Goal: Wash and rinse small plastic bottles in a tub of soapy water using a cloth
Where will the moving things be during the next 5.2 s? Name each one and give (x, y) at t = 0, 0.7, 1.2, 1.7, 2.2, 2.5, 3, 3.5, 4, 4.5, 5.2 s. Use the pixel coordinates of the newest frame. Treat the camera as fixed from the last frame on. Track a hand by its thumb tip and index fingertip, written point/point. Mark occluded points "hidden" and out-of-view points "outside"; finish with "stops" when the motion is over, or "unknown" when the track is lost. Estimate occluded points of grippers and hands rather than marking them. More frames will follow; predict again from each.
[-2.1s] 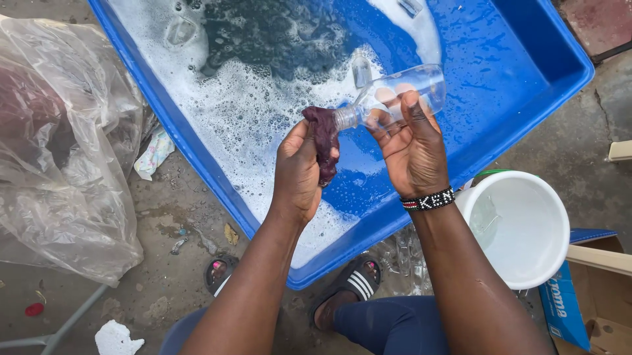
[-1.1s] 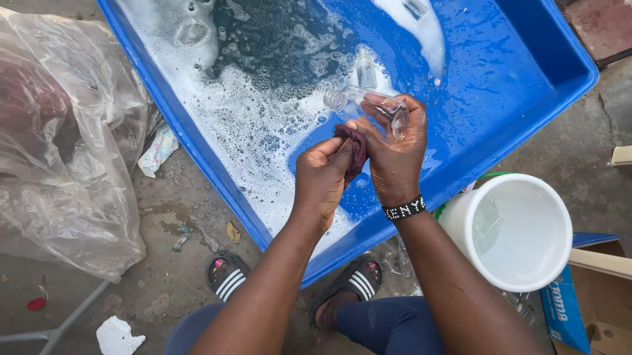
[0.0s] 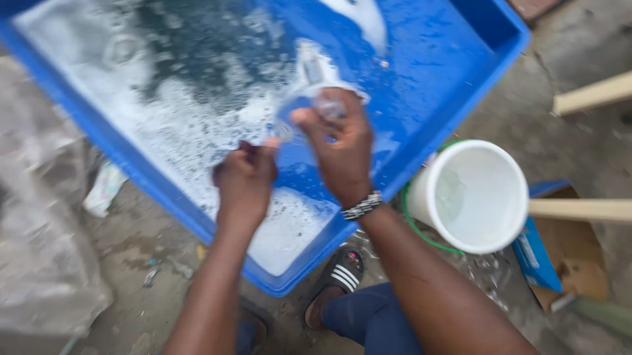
clear plastic bottle: (316, 110) (281, 138) (293, 152) (299, 147) (274, 139) (232, 135) (220, 132) (241, 133) (255, 148) (256, 153) (266, 157)
maroon cloth: (245, 154) (320, 161) (297, 170) (305, 178) (273, 180) (236, 200) (182, 199) (208, 142) (212, 151) (212, 155) (224, 149)
clear plastic bottle: hidden hidden hidden (444, 207) (445, 126) (291, 122) (240, 160) (280, 129) (292, 121) (282, 124) (288, 125)
left hand: (286, 145)/(273, 170) (267, 125)/(282, 136) (291, 138)/(292, 149) (307, 147)/(295, 144) (283, 128)/(268, 130) (235, 119)/(228, 126) (229, 116)/(226, 128) (270, 141)/(248, 138) (281, 157)/(254, 140) (282, 161)/(257, 145) (288, 168)/(269, 142)
right hand: (298, 112)/(322, 94) (394, 131)/(397, 121) (418, 214)/(435, 218) (437, 223)/(446, 204) (422, 139)/(432, 111) (309, 145)/(313, 109) (284, 180)/(294, 123) (336, 143)/(311, 85) (354, 136)/(321, 83) (363, 128)/(311, 87) (365, 124)/(309, 91)

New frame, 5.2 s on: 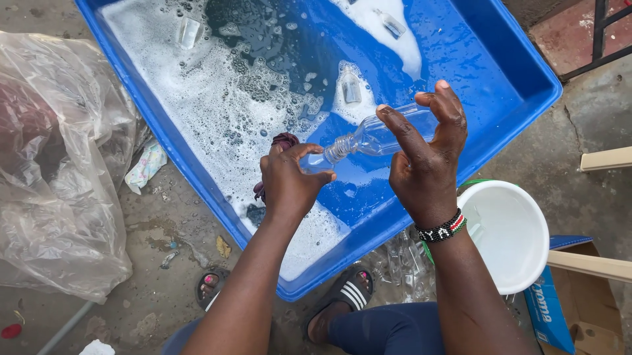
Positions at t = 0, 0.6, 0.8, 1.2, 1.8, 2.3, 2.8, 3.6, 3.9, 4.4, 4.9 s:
clear plastic bottle: (315, 163) (314, 164) (320, 165) (337, 166) (367, 141) (368, 129) (319, 123) (318, 136) (321, 136) (328, 130) (340, 127)
maroon cloth: (279, 150) (274, 156) (290, 145) (305, 149) (279, 145) (291, 148) (302, 160) (320, 180) (324, 178) (316, 174) (311, 170)
clear plastic bottle: (387, 132) (385, 138) (442, 158) (505, 245) hidden hidden hidden hidden hidden hidden hidden
left hand: (333, 176)/(321, 150) (329, 179)/(318, 155) (333, 182)/(323, 157) (354, 187)/(337, 162) (319, 160)/(303, 141) (319, 149)/(315, 147) (330, 135)/(326, 147) (325, 125)/(323, 141) (325, 127)/(335, 135) (313, 133)/(322, 144) (308, 135)/(316, 139)
right hand: (422, 147)/(384, 109) (417, 158)/(377, 115) (448, 182)/(447, 142) (399, 144)/(419, 124) (395, 134)/(400, 132) (398, 128)/(398, 131) (360, 137)/(343, 144) (386, 114)/(360, 111) (363, 133)/(356, 128) (357, 136)/(359, 129) (367, 135)/(374, 120)

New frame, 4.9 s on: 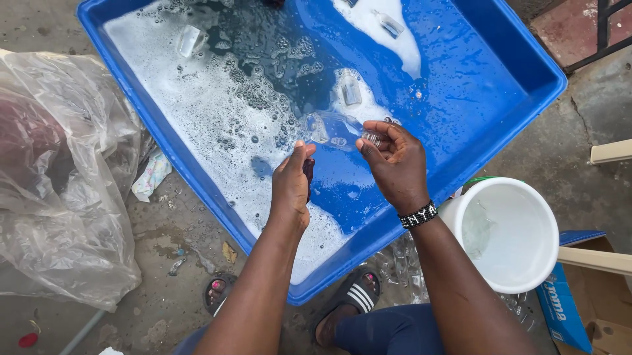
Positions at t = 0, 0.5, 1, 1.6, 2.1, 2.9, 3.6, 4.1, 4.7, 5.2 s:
clear plastic bottle: (334, 132) (309, 135) (335, 136) (297, 131) (337, 152) (354, 142) (388, 131) hidden hidden hidden
maroon cloth: (308, 176) (315, 175) (321, 157) (310, 183) (312, 168) (299, 160) (295, 159) (301, 161) (340, 178) (342, 167)
left hand: (302, 141)/(312, 144) (316, 133)/(325, 141) (364, 167)/(339, 127) (323, 157)/(301, 129) (342, 182)/(326, 143) (335, 172)/(302, 138) (310, 164)/(292, 137) (315, 164)/(298, 140) (349, 185)/(356, 167) (321, 191)/(323, 175)
right hand: (361, 139)/(367, 124) (333, 155)/(338, 133) (359, 145)/(342, 151) (372, 139)/(356, 148) (378, 136)/(371, 120) (364, 140)/(372, 122) (404, 132)/(416, 116) (496, 203)/(524, 204) (347, 179)/(341, 157) (367, 152)/(365, 150)

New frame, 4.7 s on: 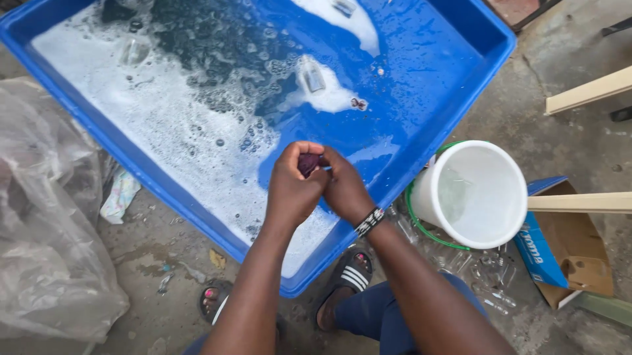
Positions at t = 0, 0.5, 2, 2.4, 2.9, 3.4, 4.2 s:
maroon cloth: (310, 164) (311, 152) (288, 161) (285, 156) (275, 143) (297, 141) (312, 145)
left hand: (320, 170)/(324, 150) (294, 180)/(293, 163) (284, 168)/(298, 150) (259, 163)/(277, 147) (246, 154)/(257, 122) (289, 161)/(309, 160) (291, 160)/(298, 164)
right hand: (318, 164)/(309, 143) (333, 133)/(330, 132) (308, 152)/(303, 144) (314, 143)/(309, 141) (323, 145)/(318, 144) (315, 138)/(299, 134) (330, 130)/(326, 122)

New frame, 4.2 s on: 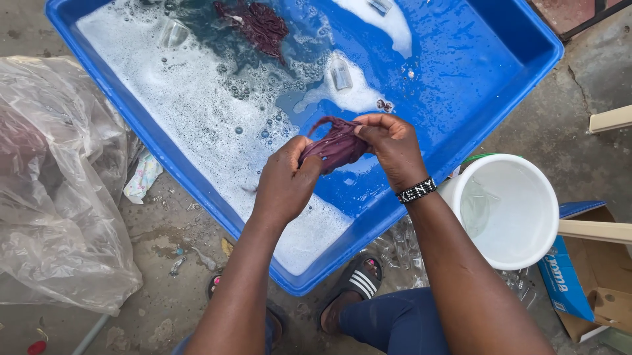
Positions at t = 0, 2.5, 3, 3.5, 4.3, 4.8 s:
maroon cloth: (336, 145) hidden hidden (284, 255) (272, 198) (309, 143)
clear plastic bottle: (341, 74) (272, 203) (278, 218) (238, 158) (365, 125) (365, 114)
right hand: (356, 131)/(353, 123) (275, 219)/(278, 193) (279, 241)/(283, 216) (228, 190)/(226, 166) (345, 146)/(378, 105) (360, 116)/(372, 92)

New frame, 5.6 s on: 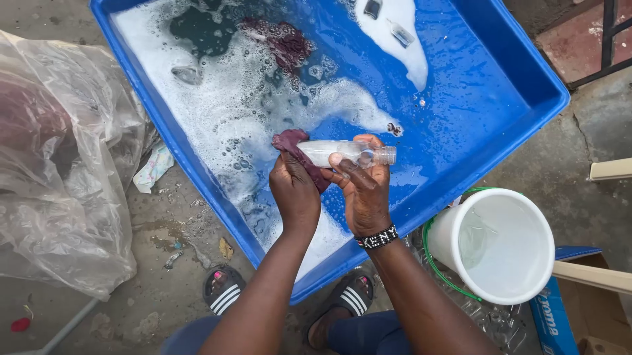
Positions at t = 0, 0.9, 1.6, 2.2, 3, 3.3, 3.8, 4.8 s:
maroon cloth: (299, 155) (311, 159) (338, 167) (327, 165) (341, 157) (332, 155) (329, 155) (352, 166)
clear plastic bottle: (344, 154) (358, 156) (366, 148) (368, 157) (363, 144) (353, 145) (339, 144) (386, 143)
left hand: (280, 144)/(307, 156) (301, 139)/(314, 149) (347, 156)/(340, 151) (320, 151)/(332, 162) (343, 171)/(351, 156) (340, 157)/(345, 157) (341, 158)/(331, 147) (369, 170)/(359, 153)
right hand: (337, 157)/(358, 137) (366, 172)/(360, 124) (371, 157)/(360, 129) (395, 151)/(366, 124) (363, 154)/(362, 128) (354, 158)/(356, 120) (326, 177)/(343, 125) (387, 163)/(387, 119)

